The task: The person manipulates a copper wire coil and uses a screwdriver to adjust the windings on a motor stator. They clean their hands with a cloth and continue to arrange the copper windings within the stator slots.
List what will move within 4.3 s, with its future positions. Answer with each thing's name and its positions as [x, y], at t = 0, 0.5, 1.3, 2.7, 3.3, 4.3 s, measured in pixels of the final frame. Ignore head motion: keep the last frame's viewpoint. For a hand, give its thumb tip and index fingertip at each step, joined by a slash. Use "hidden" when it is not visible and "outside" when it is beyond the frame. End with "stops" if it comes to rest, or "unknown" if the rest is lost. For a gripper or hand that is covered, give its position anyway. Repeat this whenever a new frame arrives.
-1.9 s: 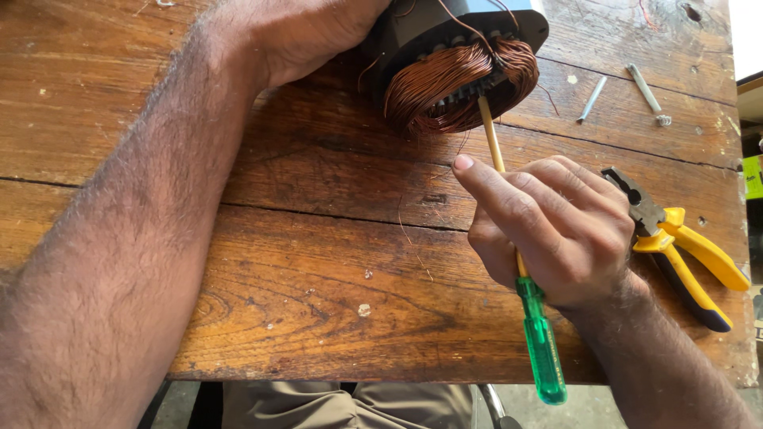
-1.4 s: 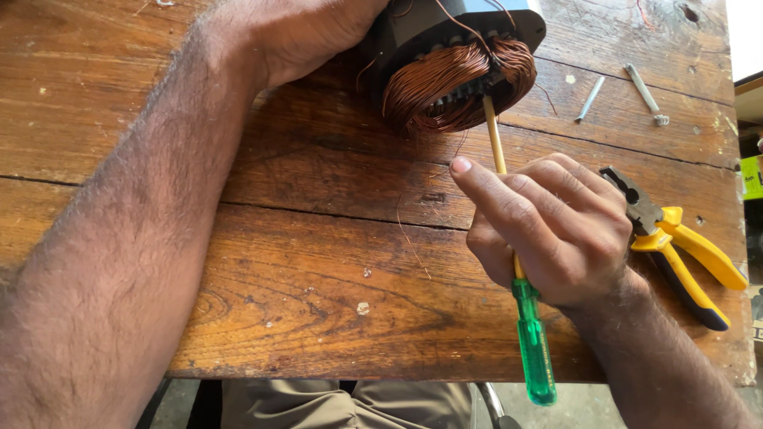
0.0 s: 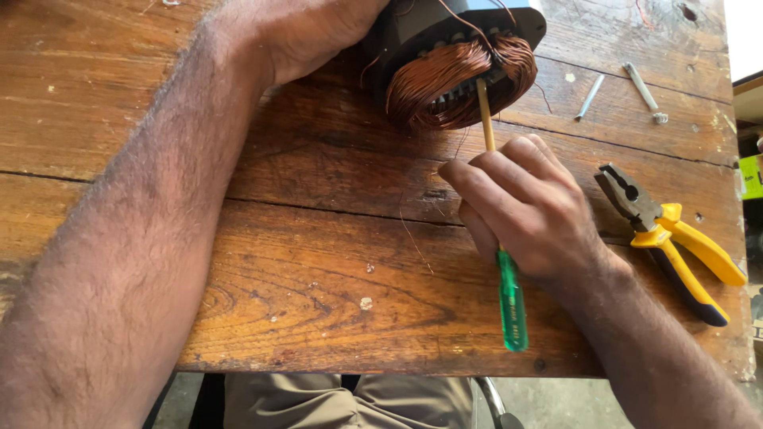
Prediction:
motor stator with copper windings: [455, 54] [457, 28] [453, 36] [455, 41] stops
green-handled screwdriver with yellow shaft: [498, 214] [528, 206] [623, 234] [573, 233] [566, 240] [555, 237]
left hand: outside/[390, 21] outside outside/[429, 2] outside/[433, 14] outside/[418, 16] outside/[431, 14]
right hand: [456, 186]/[453, 169] [484, 157]/[465, 153] [626, 189]/[543, 146] [502, 141]/[508, 140] [497, 147]/[512, 140] [497, 146]/[509, 145]

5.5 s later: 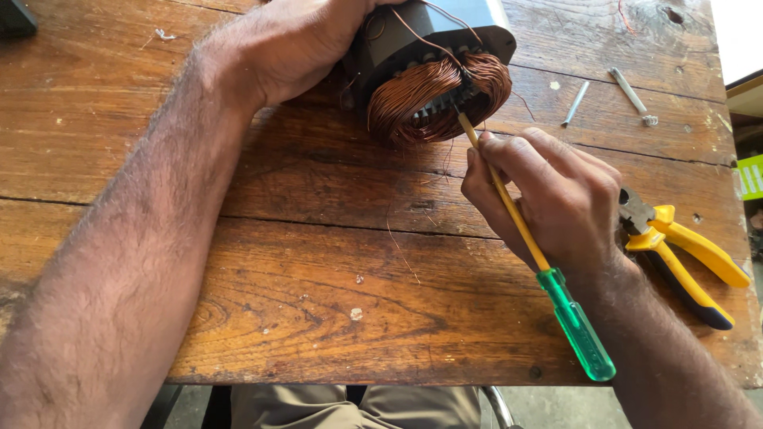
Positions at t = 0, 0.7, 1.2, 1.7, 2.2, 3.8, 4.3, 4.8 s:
green-handled screwdriver with yellow shaft: [531, 244] [516, 237] [534, 249] [520, 240] [498, 244] [589, 231] stops
right hand: [471, 157]/[484, 147] [462, 155]/[475, 145] [470, 151]/[484, 152] [461, 148]/[481, 149] [455, 144]/[471, 151] [526, 128]/[533, 132] [524, 132]/[529, 127] [528, 133]/[534, 133]

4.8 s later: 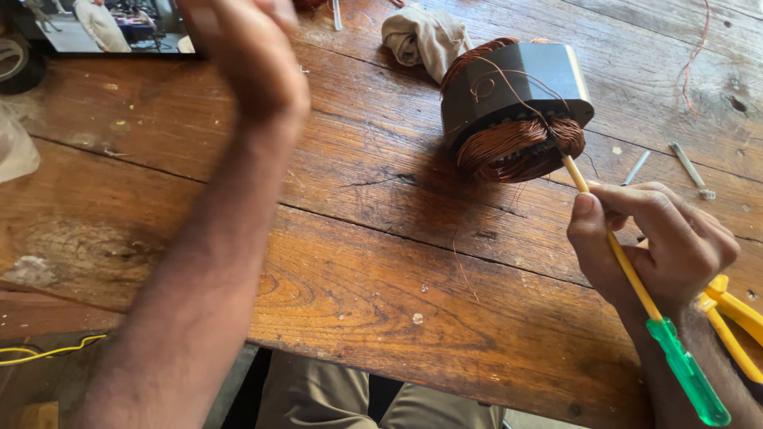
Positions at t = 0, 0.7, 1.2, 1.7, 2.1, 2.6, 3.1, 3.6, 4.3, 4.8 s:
motor stator with copper windings: [516, 108] [516, 107] [518, 105] [516, 105] [506, 120] [498, 126] [512, 118] [516, 109] [513, 112] [509, 123]
green-handled screwdriver with yellow shaft: [635, 282] [684, 284] [689, 155] [669, 184] [695, 161] [661, 168] [615, 184] stops
left hand: outside [495, 24]/[504, 63] [494, 20]/[517, 62] [491, 28]/[510, 70] [458, 44]/[472, 78] [451, 67]/[466, 82] [476, 42]/[490, 69] [495, 42]/[503, 94] [500, 48]/[518, 63] [499, 70]/[468, 110]
right hand: [589, 189]/[595, 191] [665, 198]/[652, 210] [700, 170]/[671, 174] [650, 143]/[665, 111] [680, 141]/[700, 113] [654, 148]/[661, 136] [600, 181]/[609, 152] [609, 183]/[620, 154] [578, 171]/[601, 142] [574, 179]/[602, 122]

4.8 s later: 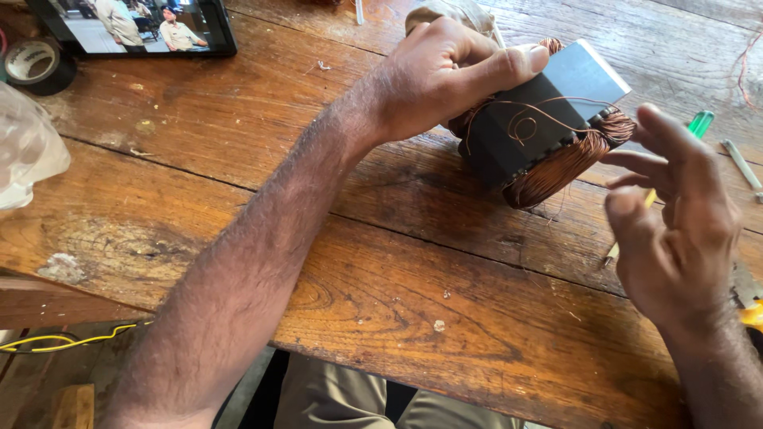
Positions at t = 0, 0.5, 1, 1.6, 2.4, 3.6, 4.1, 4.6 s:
motor stator with copper windings: [544, 120] [547, 121] [547, 120] [542, 121] [552, 103] [547, 93] [564, 100] [607, 112]
left hand: [534, 63]/[496, 107] [544, 58]/[498, 109] [533, 60]/[502, 109] [528, 84]/[490, 94] [495, 77]/[499, 38] [494, 72]/[463, 63] [514, 77]/[478, 81] [556, 100]/[545, 70]
right hand: [616, 183]/[650, 120] [542, 202]/[654, 119] [524, 206]/[638, 98] outside [528, 227]/[546, 171] [539, 209]/[606, 147] [546, 178]/[650, 128] [588, 167]/[726, 135]

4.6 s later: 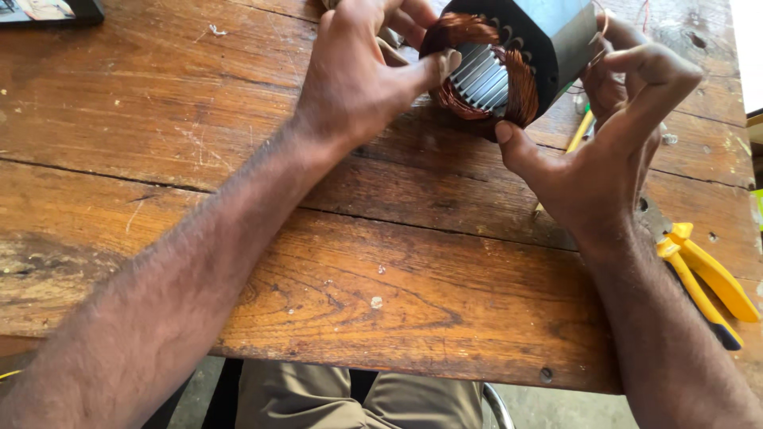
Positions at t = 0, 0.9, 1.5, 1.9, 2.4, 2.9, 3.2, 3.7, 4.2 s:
motor stator with copper windings: [513, 57] [515, 48] [516, 51] [515, 58] [515, 57] [509, 55] [512, 55] [502, 45] [501, 47]
green-handled screwdriver with yellow shaft: [576, 141] [576, 141] [576, 141] [576, 141] [576, 141] [574, 140] [603, 145] [719, 4] hidden
left hand: [463, 48]/[448, 16] [430, 75]/[432, 58] [445, 80]/[432, 61] [424, 66]/[427, 49] [444, 79]/[433, 60] [433, 66]/[431, 56] [429, 68]/[428, 48] [441, 82]/[430, 45] [437, 88]/[427, 48]
right hand: [504, 118]/[617, 71] [503, 117]/[604, 67] [507, 121]/[604, 77] [505, 126]/[601, 83] [541, 116]/[626, 75] [568, 121]/[604, 90] [601, 117]/[622, 80] outside unknown

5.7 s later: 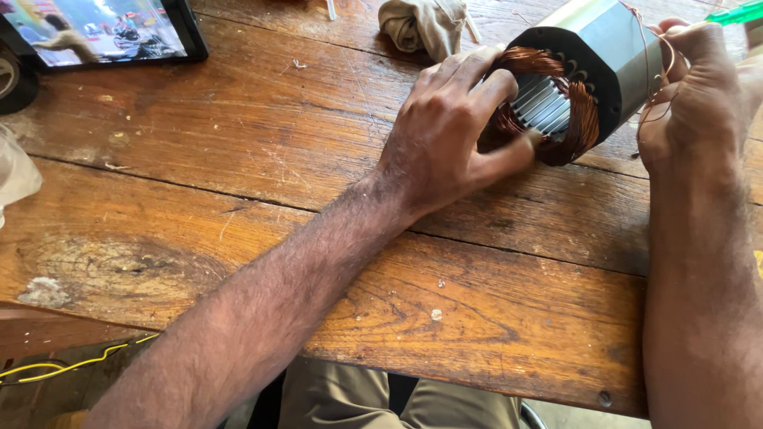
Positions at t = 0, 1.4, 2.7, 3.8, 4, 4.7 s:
green-handled screwdriver with yellow shaft: [685, 32] [689, 49] [698, 46] [697, 48] [698, 47] [702, 42]
left hand: [535, 137]/[508, 85] [571, 185]/[522, 82] [553, 170]/[517, 74] [557, 170]/[519, 77] [554, 168]/[521, 78] [557, 166]/[525, 75]
right hand: [680, 23]/[694, 10] [680, 31]/[700, 10] [693, 31]/[695, 24] [747, 3]/[681, 14] [751, 10]/[683, 22] [750, 13]/[691, 18]

